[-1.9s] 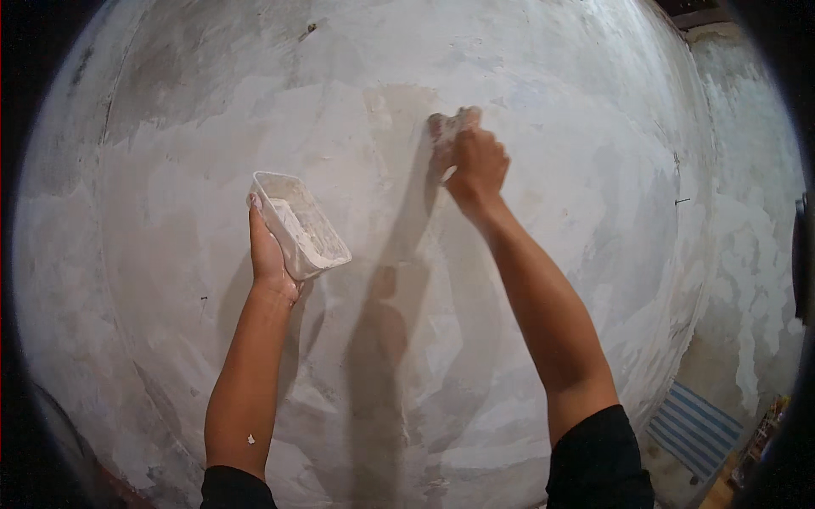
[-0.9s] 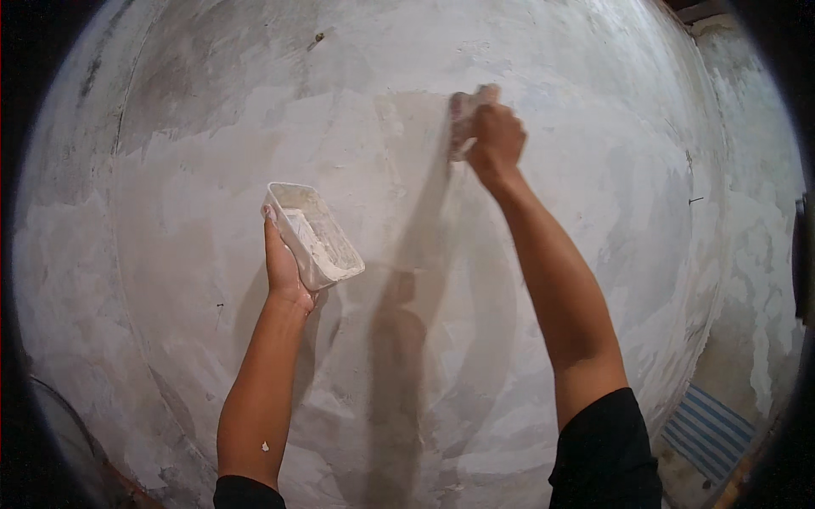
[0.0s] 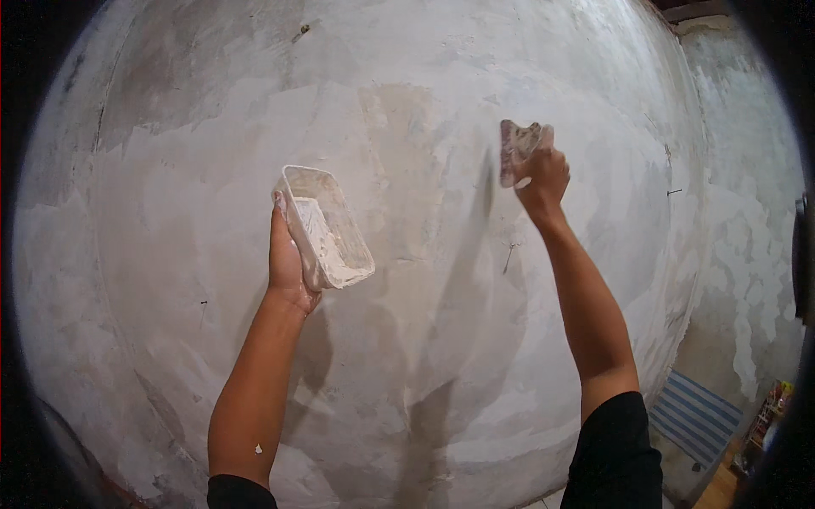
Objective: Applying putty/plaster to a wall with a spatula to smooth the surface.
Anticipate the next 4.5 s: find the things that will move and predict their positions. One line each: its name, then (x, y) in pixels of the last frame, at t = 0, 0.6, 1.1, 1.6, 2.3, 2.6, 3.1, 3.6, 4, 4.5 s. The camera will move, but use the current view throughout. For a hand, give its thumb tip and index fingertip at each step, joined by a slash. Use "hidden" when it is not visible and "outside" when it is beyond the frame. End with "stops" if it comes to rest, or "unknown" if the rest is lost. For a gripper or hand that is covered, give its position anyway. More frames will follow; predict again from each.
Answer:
plastic tub of putty: (325, 228) (325, 232) (321, 234) (320, 233) (315, 235) (310, 236) (312, 238) (304, 240) (311, 238) (312, 238)
red plaster-covered putty scraper: (522, 149) (556, 198) (509, 206) (549, 214) (520, 256) (524, 261) (536, 231) (527, 233) (551, 249) (501, 263)
left hand: (278, 195)/(319, 192) (278, 197)/(314, 194) (275, 198)/(306, 191) (274, 199)/(305, 192) (268, 205)/(299, 199) (266, 207)/(292, 200) (266, 205)/(295, 199) (260, 217)/(282, 206) (264, 213)/(286, 203) (268, 210)/(293, 201)
right hand: (508, 142)/(531, 139) (547, 194)/(573, 196) (506, 205)/(532, 191) (544, 212)/(573, 213) (521, 255)/(539, 266) (526, 263)/(549, 275) (529, 233)/(558, 223) (522, 232)/(549, 224) (543, 246)/(575, 247) (497, 263)/(525, 265)

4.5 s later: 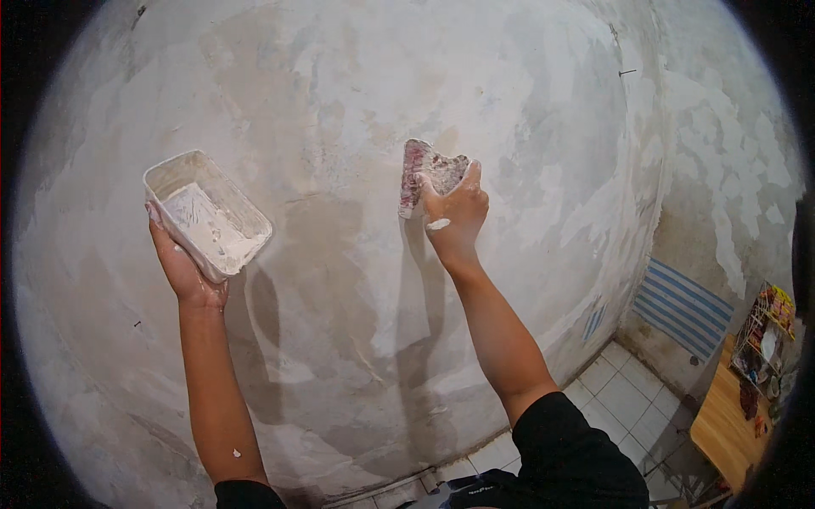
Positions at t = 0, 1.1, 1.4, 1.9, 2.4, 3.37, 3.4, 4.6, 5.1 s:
red plaster-covered putty scraper: (430, 177) (445, 131) (443, 125) (374, 159) (447, 149) (369, 72) (354, 78) (322, 69) (320, 149)
left hand: (151, 210)/(181, 184) (162, 207)/(199, 188) (159, 211)/(192, 192) (157, 209)/(192, 188) (155, 209)/(190, 188) (156, 201)/(195, 181) (158, 202)/(196, 182) unknown
right hand: (424, 179)/(460, 175) (437, 130)/(476, 124) (437, 126)/(479, 117) (366, 167)/(405, 147) (437, 152)/(469, 142) (386, 67)/(351, 28) (375, 72)/(337, 34) (328, 73)/(325, 36) (309, 149)/(355, 133)

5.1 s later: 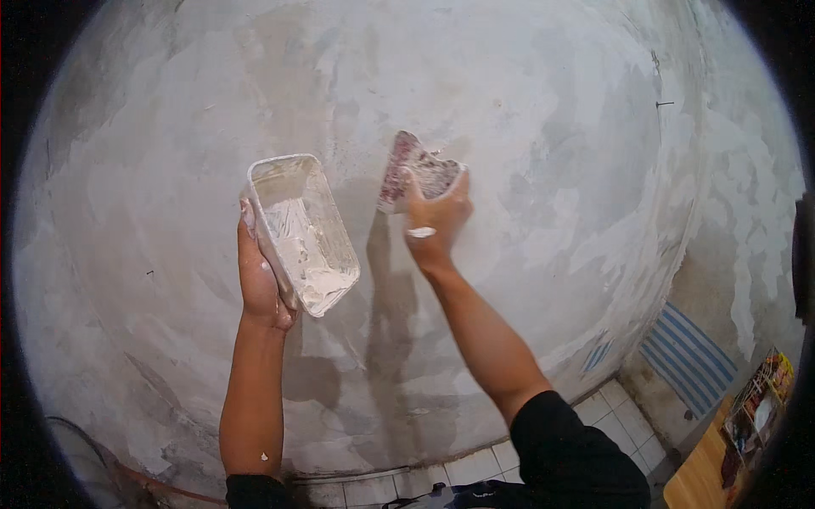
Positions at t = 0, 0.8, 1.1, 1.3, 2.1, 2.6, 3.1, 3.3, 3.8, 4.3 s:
red plaster-covered putty scraper: (416, 174) (435, 179) (455, 186) (504, 191) (441, 146) (517, 155) (429, 103) (413, 76) (423, 74) (431, 67)
left hand: (242, 209)/(286, 190) (245, 203)/(288, 188) (242, 205)/(284, 187) (241, 206)/(284, 189) (241, 214)/(283, 199) stops
right hand: (408, 173)/(453, 166) (435, 181)/(467, 185) (454, 187)/(489, 192) (500, 188)/(536, 195) (436, 153)/(466, 147) (515, 158)/(523, 142) (451, 106)/(444, 109) (427, 97)/(427, 96) (450, 88)/(440, 93) (471, 77)/(454, 83)

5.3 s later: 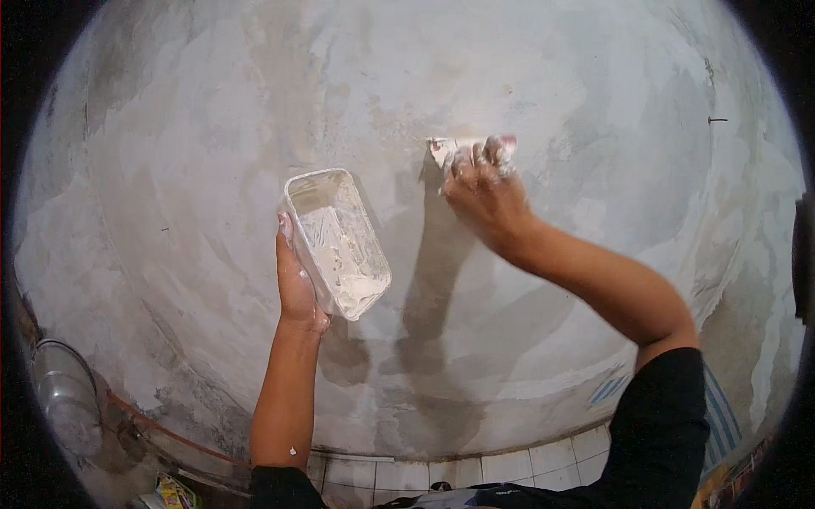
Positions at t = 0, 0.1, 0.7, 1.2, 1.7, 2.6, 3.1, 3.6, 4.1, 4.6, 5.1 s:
plastic tub of putty: (336, 243) (336, 243) (330, 246) (328, 244) (322, 245) (327, 244) (332, 241) (332, 247) (333, 246) (393, 205) (386, 208)
red plaster-covered putty scraper: (469, 153) (458, 174) (484, 143) (493, 147) (495, 141) (454, 179) (454, 171) (475, 84) (425, 182) (430, 188) (502, 152)
left hand: (279, 216)/(326, 200) (278, 216)/(324, 199) (275, 223)/(313, 205) (271, 224)/(309, 205) (268, 225)/(304, 208) (271, 225)/(307, 206) (277, 220)/(317, 205) (275, 226)/(312, 207) (276, 225)/(319, 207) (319, 186)/(378, 165) (319, 190)/(373, 170)
right hand: (462, 184)/(461, 172) (449, 197)/(450, 184) (482, 169)/(484, 160) (490, 173)/(490, 164) (511, 169)/(503, 156) (469, 199)/(457, 186) (469, 189)/(460, 175) (481, 120)/(485, 106) (437, 191)/(435, 172) (446, 155)/(440, 146) (514, 143)/(512, 133)

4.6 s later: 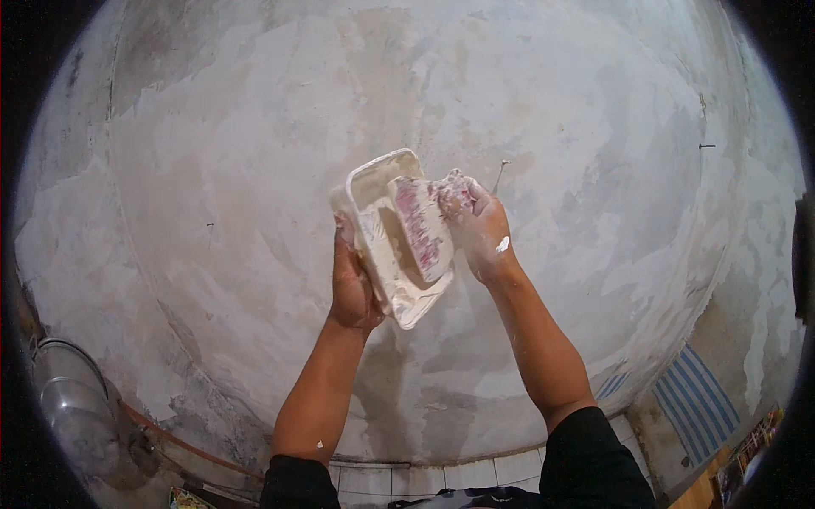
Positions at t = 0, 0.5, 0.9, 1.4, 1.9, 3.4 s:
plastic tub of putty: (393, 239) (388, 241) (403, 243) (399, 232) (405, 228) (432, 248)
red plaster-covered putty scraper: (429, 223) (497, 189) (461, 157) (459, 166) (463, 249) (475, 300)
left hand: (329, 220)/(383, 202) (329, 223)/(378, 206) (352, 210)/(395, 203) (348, 192)/(395, 188) (355, 204)/(398, 193) (398, 231)/(420, 227)
right hand: (444, 194)/(440, 184) (508, 181)/(508, 171) (465, 163)/(466, 134) (472, 166)/(473, 138) (463, 239)/(465, 217) (479, 276)/(472, 280)

